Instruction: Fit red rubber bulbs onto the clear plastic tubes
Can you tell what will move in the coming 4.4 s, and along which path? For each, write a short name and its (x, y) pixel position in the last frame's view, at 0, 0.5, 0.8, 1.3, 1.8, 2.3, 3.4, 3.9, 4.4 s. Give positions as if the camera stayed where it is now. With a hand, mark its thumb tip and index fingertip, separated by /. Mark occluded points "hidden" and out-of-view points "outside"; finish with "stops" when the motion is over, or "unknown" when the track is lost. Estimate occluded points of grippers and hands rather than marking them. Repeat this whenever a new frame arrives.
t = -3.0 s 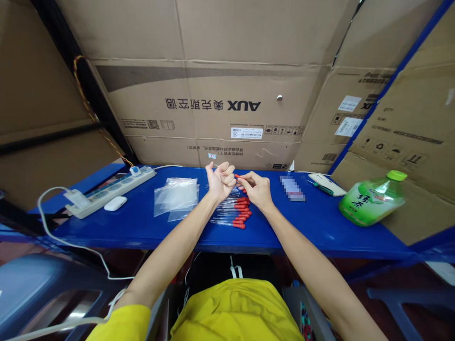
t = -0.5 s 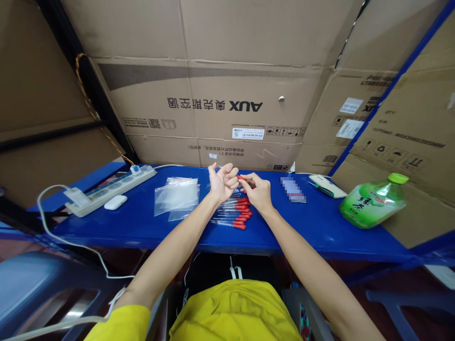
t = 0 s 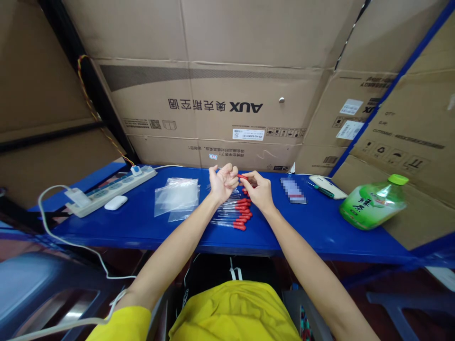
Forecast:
red rubber bulb: (242, 176) (245, 187) (241, 199) (245, 201) (245, 201) (245, 201) hidden hidden hidden
clear plastic tube: (232, 175) (231, 189) (228, 200) (229, 201) (229, 201) (229, 201) hidden hidden hidden
clear plastic tube: hidden hidden hidden hidden hidden (232, 193) (239, 178) stops
left hand: (219, 163)/(225, 173) (217, 165)/(221, 171) (234, 188)/(233, 188) (233, 194)/(233, 192) (237, 196)/(236, 194) (236, 198)/(236, 196) (243, 178)/(242, 172) (235, 163)/(244, 171) (225, 160)/(241, 176)
right hand: (242, 179)/(241, 178) (241, 190)/(241, 190) (239, 201)/(239, 201) (240, 192)/(242, 196) (241, 189)/(242, 192) (242, 187)/(243, 191) (246, 177)/(245, 178) stops

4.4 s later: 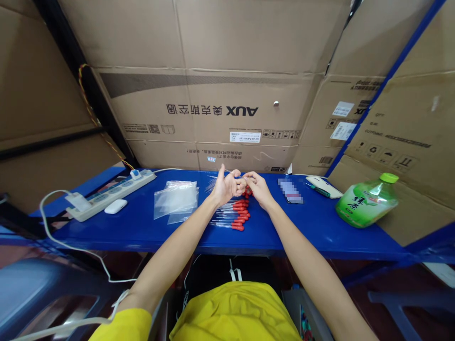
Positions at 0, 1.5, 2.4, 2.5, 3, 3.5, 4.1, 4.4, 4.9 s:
clear plastic tube: (237, 178) (225, 178) (225, 178) (225, 178) (225, 178) (230, 178) stops
red rubber bulb: hidden hidden (259, 183) (259, 183) (263, 180) (251, 175) (241, 178) stops
left hand: (222, 163)/(238, 178) (206, 163)/(217, 175) (205, 163)/(217, 175) (205, 163)/(217, 175) (205, 163)/(217, 175) (211, 162)/(222, 176) (213, 163)/(226, 176) stops
right hand: (244, 177)/(244, 179) (257, 186)/(255, 187) (261, 185)/(259, 183) (262, 186)/(258, 184) (265, 181)/(261, 181) (249, 178)/(248, 175) (240, 183)/(241, 180) stops

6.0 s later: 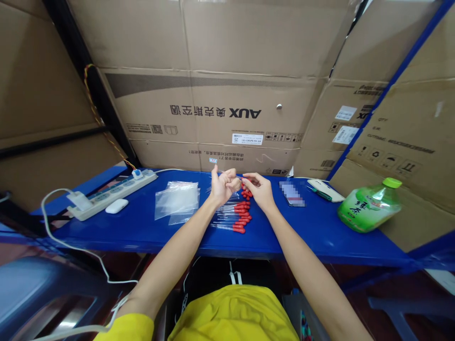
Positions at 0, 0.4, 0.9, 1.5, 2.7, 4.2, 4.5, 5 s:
clear plastic tube: (235, 177) (233, 175) (232, 177) (232, 178) (231, 175) (231, 181) (229, 197) (228, 201)
red rubber bulb: (244, 178) (242, 176) (242, 179) (242, 180) (243, 177) (244, 180) (242, 194) (241, 200)
left hand: (214, 164)/(228, 178) (212, 163)/(224, 177) (213, 164)/(226, 178) (215, 164)/(226, 179) (221, 164)/(233, 174) (214, 166)/(223, 175) (215, 167)/(218, 173) (235, 197)/(236, 195)
right hand: (243, 181)/(243, 178) (244, 180)/(244, 178) (244, 181)/(245, 181) (244, 181)/(245, 182) (246, 178)/(246, 178) (243, 183)/(243, 181) (238, 198)/(237, 197) (240, 194)/(242, 200)

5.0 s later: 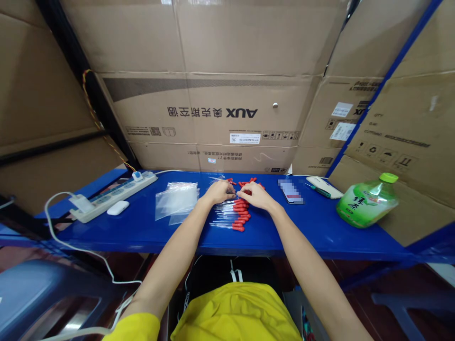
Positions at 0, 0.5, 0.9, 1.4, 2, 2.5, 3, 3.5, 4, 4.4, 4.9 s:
clear plastic tube: hidden hidden (231, 192) (231, 182) (230, 182) (232, 183) (239, 179) (237, 178) (230, 180) (225, 181) (225, 181)
left hand: (234, 196)/(235, 195) (234, 196)/(235, 196) (234, 194)/(235, 195) (235, 182)/(234, 181) (233, 181)/(233, 180) (235, 184)/(236, 184) (241, 178)/(240, 178) (224, 163)/(238, 178) (211, 164)/(224, 177) (202, 167)/(218, 177) (203, 166)/(217, 177)
right hand: (239, 193)/(241, 199) (259, 174)/(255, 183) (267, 176)/(263, 180) (237, 188)/(239, 199) (236, 190)/(235, 200) (251, 179)/(248, 178) (245, 180)/(244, 181) (245, 178)/(244, 180) (265, 181)/(261, 178) (265, 191)/(257, 185) (265, 190)/(261, 184)

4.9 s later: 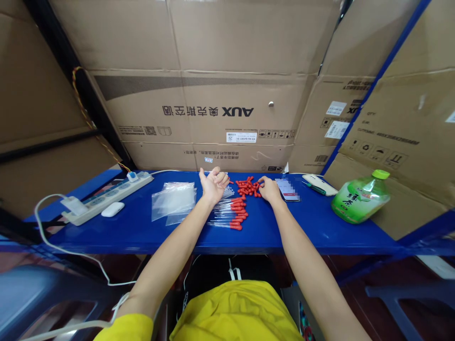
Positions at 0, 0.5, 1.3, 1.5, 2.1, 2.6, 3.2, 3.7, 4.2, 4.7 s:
clear plastic tube: (222, 180) (222, 180) (226, 178) (227, 178) (229, 177) (229, 177) (228, 179) (228, 177) (231, 175) (233, 173)
red rubber bulb: (259, 184) (261, 178) (237, 177) (237, 177) (238, 177) (236, 177) (237, 180) (237, 177) (239, 176) (241, 175)
left hand: (199, 166)/(214, 177) (201, 166)/(215, 176) (207, 165)/(219, 177) (208, 165)/(221, 177) (208, 166)/(224, 177) (209, 165)/(222, 178) (214, 167)/(222, 179) (209, 166)/(219, 177) (220, 163)/(222, 178) (230, 166)/(226, 177)
right hand: (262, 189)/(257, 183) (260, 179)/(257, 178) (236, 182)/(237, 180) (235, 183)/(235, 178) (236, 180)/(236, 179) (235, 180)/(235, 179) (236, 181)/(235, 181) (235, 179)/(236, 178) (238, 176)/(240, 174) (241, 175)/(244, 174)

